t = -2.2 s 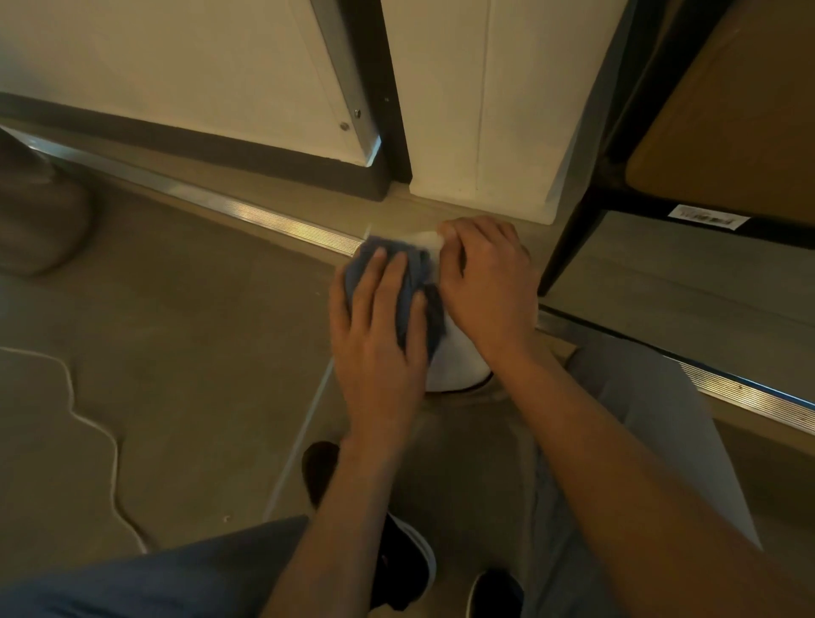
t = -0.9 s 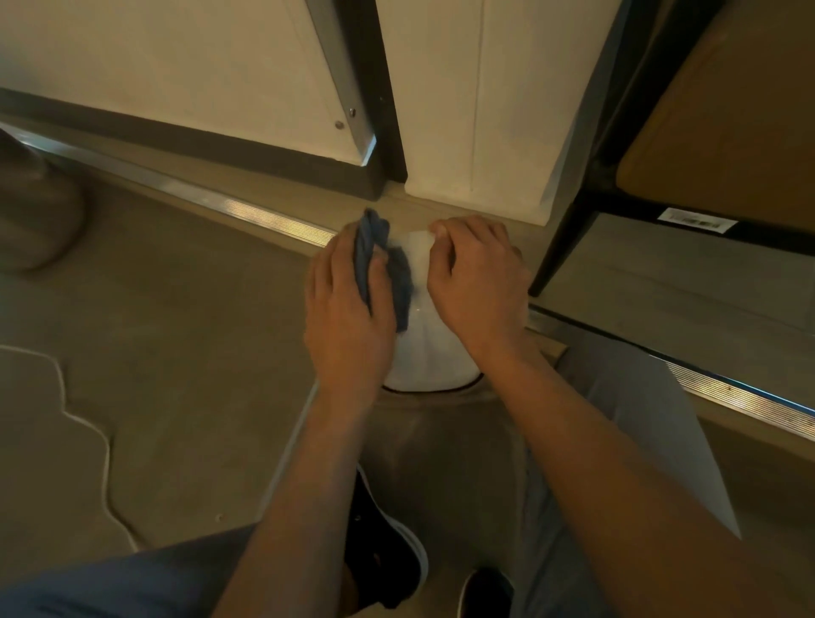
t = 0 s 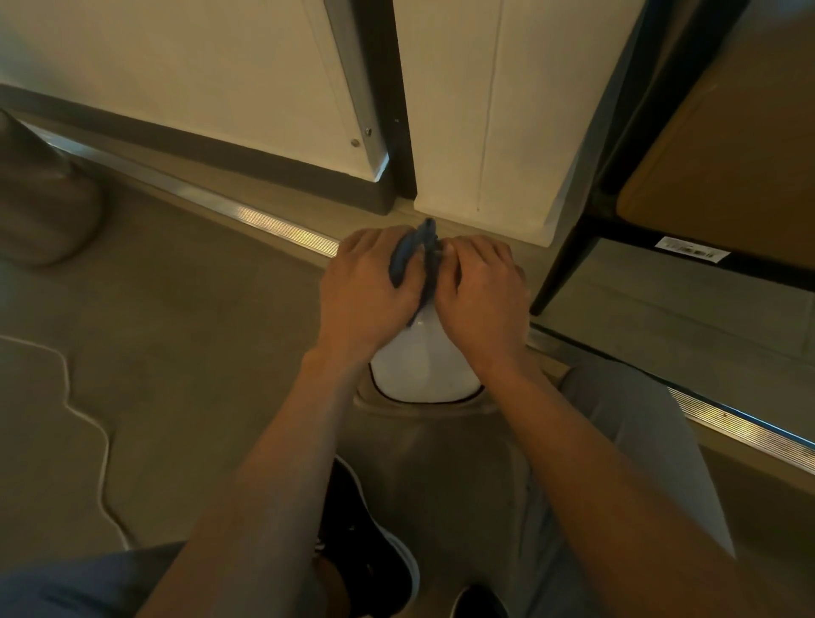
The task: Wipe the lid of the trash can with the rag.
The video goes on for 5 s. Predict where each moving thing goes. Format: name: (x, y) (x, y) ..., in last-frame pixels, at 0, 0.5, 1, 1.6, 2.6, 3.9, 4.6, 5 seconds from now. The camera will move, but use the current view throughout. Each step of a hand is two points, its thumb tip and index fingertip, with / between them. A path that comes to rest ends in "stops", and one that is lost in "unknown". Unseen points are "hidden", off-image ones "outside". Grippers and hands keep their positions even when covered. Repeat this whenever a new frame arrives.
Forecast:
blue rag: (416, 260) (384, 282) (367, 262) (358, 320) (349, 282) (368, 262) (358, 272) (371, 354)
left hand: (418, 247)/(415, 244) (379, 272)/(371, 259) (357, 231)/(365, 251) (341, 297)/(348, 290) (359, 274)/(342, 268) (350, 230)/(374, 241) (349, 249)/(365, 264) (361, 341)/(348, 317)

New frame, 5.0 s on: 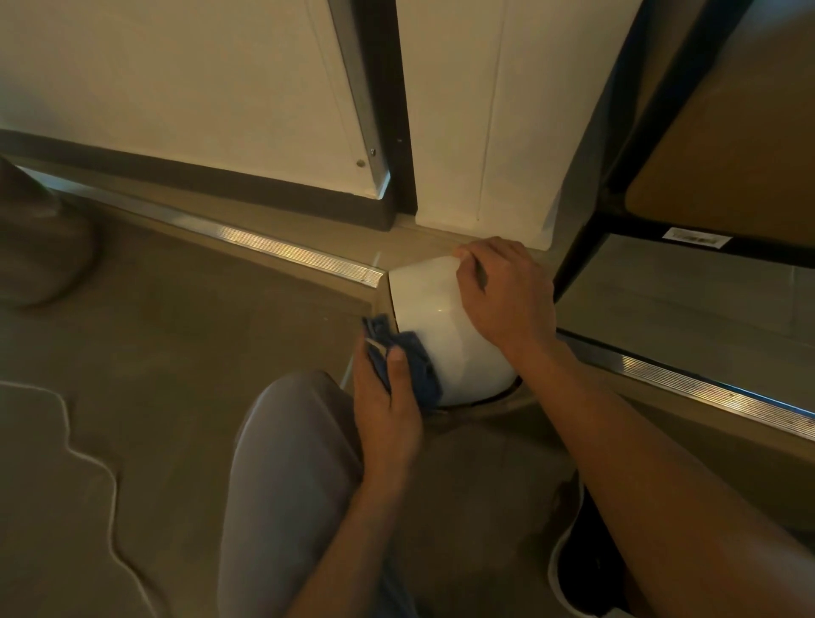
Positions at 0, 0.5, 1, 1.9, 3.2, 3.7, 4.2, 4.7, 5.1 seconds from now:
blue rag: (404, 361) (388, 272) (406, 360) (404, 277) (413, 275) (390, 293) (412, 336) (418, 321) (424, 305)
left hand: (396, 347)/(376, 327) (386, 257)/(394, 264) (409, 348)/(379, 314) (399, 250)/(408, 254) (396, 237)/(402, 249) (366, 265)/(381, 263) (400, 323)/(400, 292) (415, 311)/(417, 282) (430, 303)/(429, 279)

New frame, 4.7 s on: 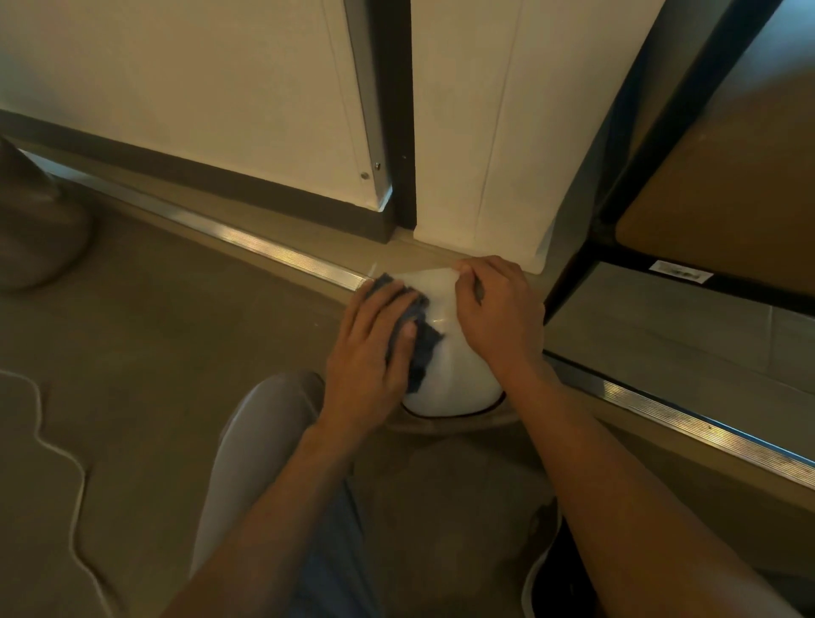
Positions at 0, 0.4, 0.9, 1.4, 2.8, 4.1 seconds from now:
blue rag: (410, 331) (418, 316) (438, 280) (468, 279) (413, 276) (455, 277)
left hand: (408, 321)/(412, 293) (423, 315)/(425, 291) (456, 241)/(431, 252) (469, 241)/(456, 261) (413, 254)/(408, 265) (452, 250)/(437, 262)
right hand: (469, 270)/(460, 269) (472, 270)/(460, 268) (497, 270)/(494, 240) (506, 268)/(518, 239) (512, 283)/(511, 266) (514, 283)/(524, 256)

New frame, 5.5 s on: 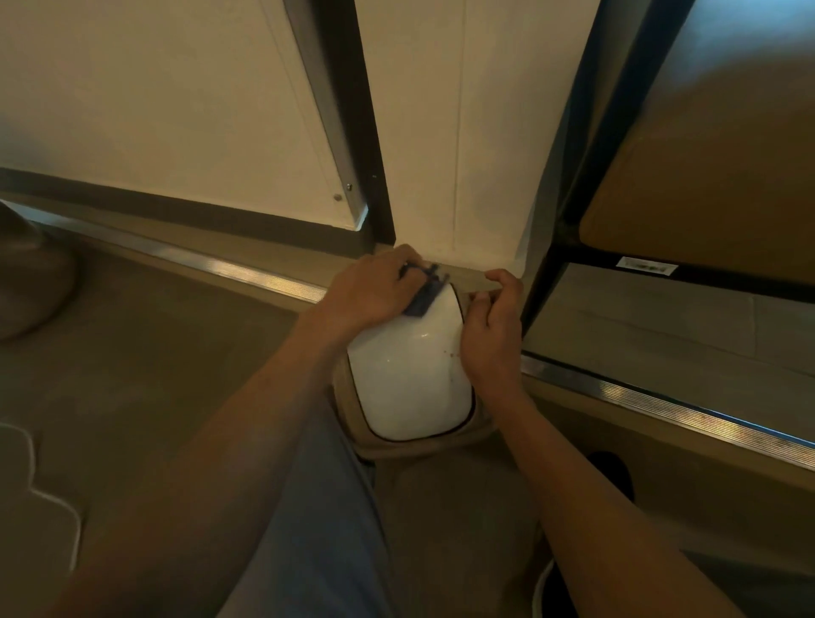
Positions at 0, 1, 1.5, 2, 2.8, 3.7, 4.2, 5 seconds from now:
blue rag: (423, 289) (450, 293) (402, 295) (368, 296) (437, 291) (402, 295) (401, 298) (456, 299)
left hand: (418, 268)/(417, 273) (456, 276)/(435, 274) (403, 276)/(390, 281) (364, 276)/(369, 284) (436, 266)/(422, 272) (398, 279)/(400, 276) (393, 286)/(401, 274) (444, 301)/(459, 257)
right hand: (484, 292)/(487, 271) (486, 294)/(486, 276) (483, 290)/(480, 280) (488, 290)/(484, 286) (485, 296)/(483, 284) (488, 297)/(492, 274) (488, 298)/(490, 277) (523, 290)/(518, 278)

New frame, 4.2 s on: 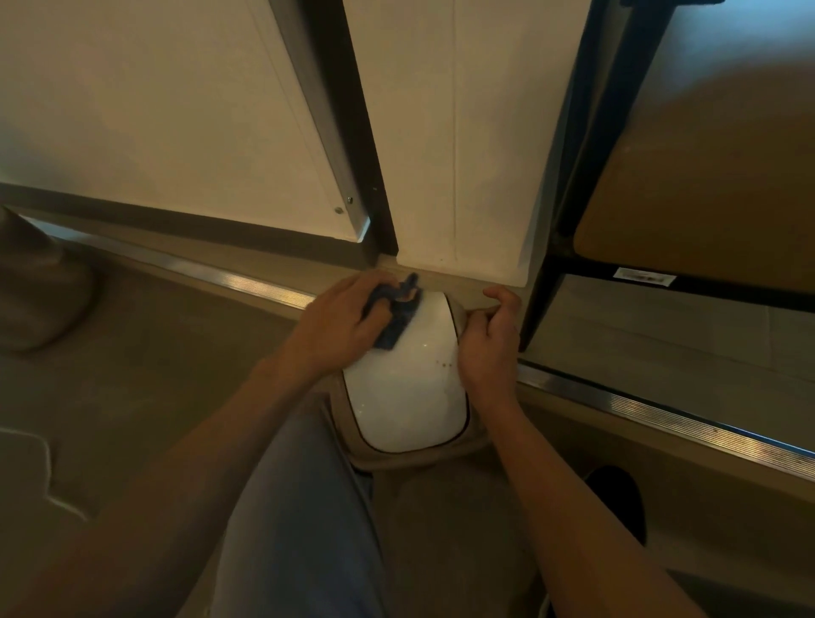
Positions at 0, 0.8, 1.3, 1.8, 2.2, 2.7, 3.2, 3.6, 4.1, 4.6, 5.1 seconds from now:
blue rag: (395, 311) (448, 311) (416, 308) (449, 314) (449, 306) (469, 375) (469, 349) (464, 328) (457, 371) (438, 378) (441, 372)
left hand: (387, 299)/(395, 287) (436, 314)/(451, 270) (373, 307)/(384, 304) (369, 308)/(379, 307) stops
right hand: (483, 310)/(486, 288) (516, 302)/(513, 290) (399, 302)/(424, 286) (446, 309)/(455, 287) (451, 282)/(446, 294) (465, 363)/(487, 342) (471, 337)/(478, 321) (468, 302)/(463, 304) (428, 389)/(458, 346) (429, 417)/(425, 366) (437, 411)/(426, 356)

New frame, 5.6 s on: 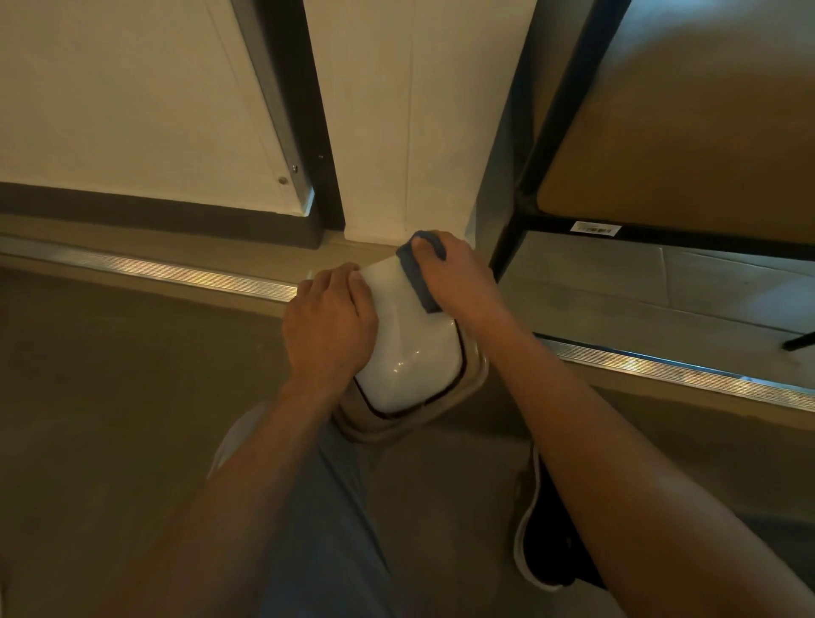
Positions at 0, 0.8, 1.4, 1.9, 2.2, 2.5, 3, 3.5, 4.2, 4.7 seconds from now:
blue rag: (422, 268) (436, 278) (424, 267) (432, 273) (459, 324) (443, 283) (454, 299) (470, 346) (463, 323) (474, 359)
right hand: (419, 237)/(413, 241) (444, 244)/(425, 257) (430, 233)/(417, 260) (433, 238)/(422, 267) (468, 296)/(456, 291) (447, 248)/(430, 263) (456, 262)/(438, 277) (479, 321)/(466, 316) (471, 289)/(451, 302) (485, 351)/(495, 332)

